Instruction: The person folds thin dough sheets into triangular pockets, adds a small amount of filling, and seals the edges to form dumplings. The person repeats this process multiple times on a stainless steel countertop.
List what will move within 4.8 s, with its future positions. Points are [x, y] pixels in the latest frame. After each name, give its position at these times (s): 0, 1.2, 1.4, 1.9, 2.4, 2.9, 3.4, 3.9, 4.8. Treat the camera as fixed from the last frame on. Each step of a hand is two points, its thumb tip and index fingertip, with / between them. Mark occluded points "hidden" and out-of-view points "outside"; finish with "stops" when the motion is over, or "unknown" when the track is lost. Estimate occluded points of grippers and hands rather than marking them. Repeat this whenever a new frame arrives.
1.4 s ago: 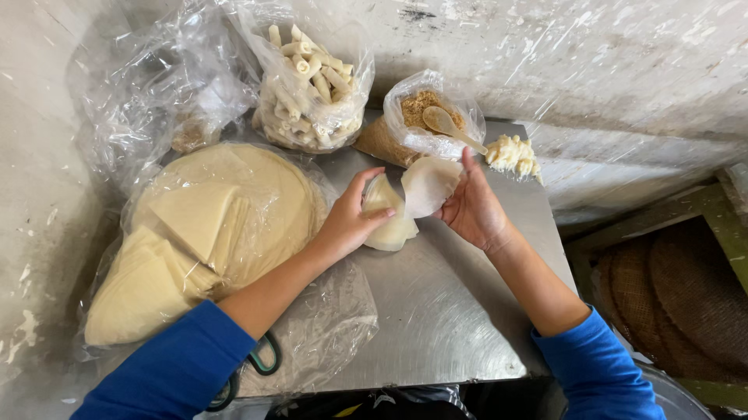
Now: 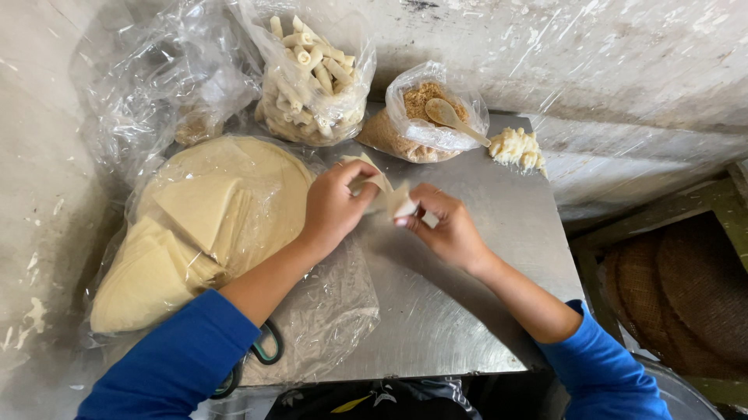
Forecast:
small stack of dough wedges: [372, 177] [393, 180] [397, 178] [373, 171] [351, 168] [351, 168] [351, 168] [362, 183] [391, 195]
thin dough wrapper: hidden hidden hidden [414, 189] [416, 203] [410, 204] [385, 193] [379, 232] [379, 232]
small triangular dough scrap: hidden hidden hidden hidden hidden hidden [431, 201] [385, 257] [385, 257]
left hand: [375, 183]/[375, 176] [386, 190]/[391, 137] [400, 197]/[389, 131] [361, 172]/[370, 149] [407, 204]/[405, 189] [405, 205]/[398, 200] [378, 176]/[377, 182] [355, 179]/[336, 162] [389, 184]/[382, 167]
right hand: [399, 223]/[398, 214] [396, 219]/[410, 186] [398, 210]/[417, 182] [433, 188]/[424, 169] [431, 202]/[421, 181] [423, 193]/[418, 184] [430, 196]/[424, 191] [406, 222]/[391, 207] [425, 189]/[413, 185]

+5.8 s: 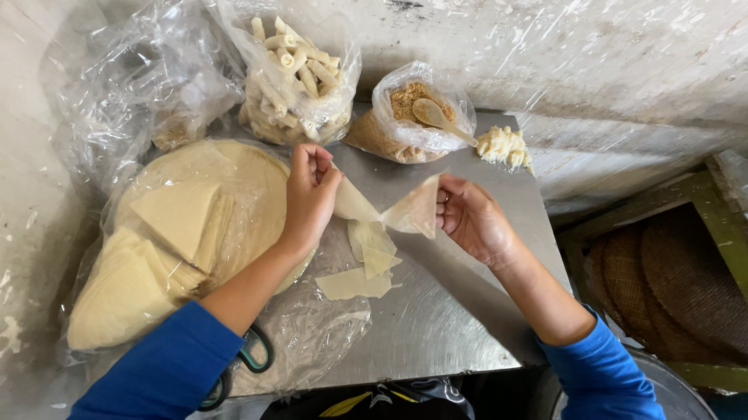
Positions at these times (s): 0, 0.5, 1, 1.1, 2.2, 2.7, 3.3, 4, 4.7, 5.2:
small stack of dough wedges: [353, 201] [348, 191] [340, 165] [345, 173] stops
thin dough wrapper: [415, 210] [395, 208] [403, 204] [403, 205] [440, 239] stops
left hand: [338, 169]/[328, 158] [327, 167]/[318, 147] [376, 208]/[376, 188] [378, 209]/[377, 190] [440, 313]/[439, 267] [433, 310]/[437, 267] [432, 309]/[437, 266] [435, 322]/[436, 268] stops
right hand: [450, 182]/[427, 185] [402, 218]/[415, 193] [413, 222]/[409, 205] [418, 223]/[413, 210] [540, 184]/[508, 154] [488, 206]/[469, 194] [478, 230]/[443, 207] [477, 238]/[443, 216] [483, 225]/[447, 205] [480, 228]/[447, 209]

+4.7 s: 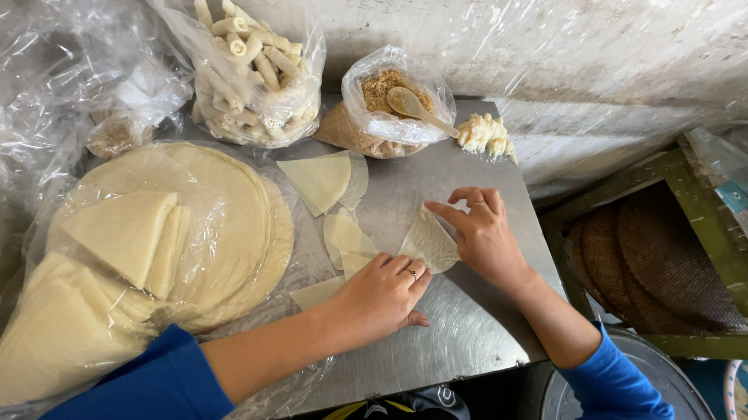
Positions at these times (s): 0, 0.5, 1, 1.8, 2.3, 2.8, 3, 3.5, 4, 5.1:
left hand: [426, 328]/[423, 271] [425, 327]/[423, 271] [424, 327]/[422, 273] [425, 328]/[423, 274] [425, 328]/[422, 275] [427, 321]/[419, 279] [425, 322]/[417, 280] [421, 326]/[410, 290] [420, 324]/[412, 287] [399, 295]/[406, 287]
right hand: [467, 221]/[430, 203] [464, 225]/[429, 207] [464, 223]/[436, 211] [456, 234]/[423, 225] [471, 220]/[436, 201] [469, 224]/[433, 214] [470, 236]/[434, 222] [451, 253]/[426, 244] [456, 258]/[435, 253] [448, 140]/[451, 115]

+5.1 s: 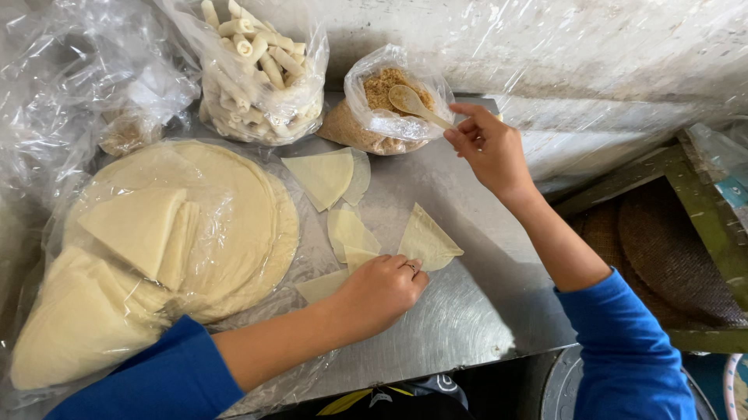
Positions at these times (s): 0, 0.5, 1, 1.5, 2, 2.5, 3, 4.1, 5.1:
wooden spoon: [417, 106] [414, 104] [429, 95] [452, 221] [448, 240] [448, 242] [457, 242] [411, 106] [411, 106]
left hand: [401, 289]/[408, 281] [401, 290]/[409, 281] [405, 264]/[416, 258] [382, 270]/[393, 249] [415, 262]/[403, 250] [404, 260]/[403, 245] [405, 262]/[404, 244] [407, 272]/[413, 252] [397, 267]/[410, 266]
right hand: [449, 135]/[452, 110] [454, 110]/[445, 105] [466, 106]/[456, 98] [507, 225]/[493, 219] [494, 251]/[486, 241] [497, 250]/[489, 242] [503, 249]/[496, 241] [448, 255]/[455, 238] [444, 259]/[433, 248]

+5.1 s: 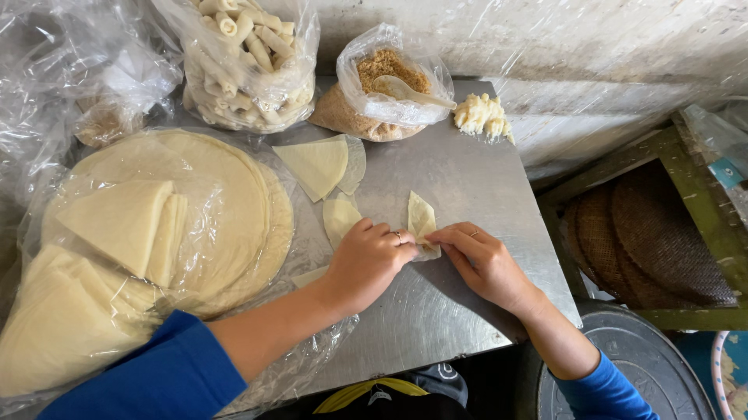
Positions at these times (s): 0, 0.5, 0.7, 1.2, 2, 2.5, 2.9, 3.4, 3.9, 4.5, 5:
thin dough wrapper: [422, 228] [418, 219] [418, 217] [417, 217] [420, 217] [422, 226] [420, 228] [415, 226] [411, 208] [455, 48] hidden
left hand: [396, 257]/[409, 256] [410, 242]/[407, 238] [408, 251]/[406, 240] [406, 242]/[404, 237] [399, 235]/[404, 226] [410, 238]/[406, 237] [413, 248]/[406, 240] [399, 216]/[394, 189] [387, 211]/[387, 185] [399, 230]/[402, 214] [403, 184]/[399, 170]
right hand: [444, 248]/[432, 237] [425, 252]/[423, 238] [423, 247]/[424, 236] [420, 245]/[423, 234] [432, 240]/[434, 232] [436, 243]/[435, 236] [431, 245]/[431, 238] [449, 253]/[426, 221] [434, 217]/[414, 197] [475, 70]/[484, 64] [418, 33]/[413, 5]

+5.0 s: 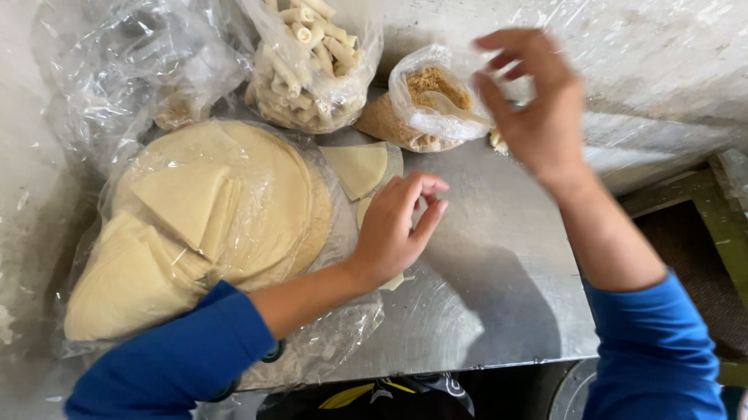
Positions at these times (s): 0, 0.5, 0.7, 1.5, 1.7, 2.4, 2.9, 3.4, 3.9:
thin dough wrapper: [363, 212] [363, 212] [363, 212] [363, 225] [362, 220] [463, 220] [486, 231] stops
small triangular dough scrap: hidden [408, 250] [408, 250] [408, 250] [408, 250] [408, 250] [432, 237] [451, 226] [470, 246]
left hand: [446, 203]/[444, 190] [387, 50]/[379, 54] [373, 149]/[370, 152] [359, 204]/[356, 186] [354, 196]/[349, 186] [450, 200]/[451, 194] [429, 214]/[416, 192] [446, 217]/[435, 204] [440, 236]/[434, 216]
right hand: [479, 71]/[479, 48] [531, 34]/[537, 14] [432, 182]/[431, 181] [444, 205]/[439, 198] [446, 204]/[441, 197] [465, 206]/[458, 198] [476, 230]/[465, 227] [457, 216]/[451, 198] [483, 240]/[482, 224]

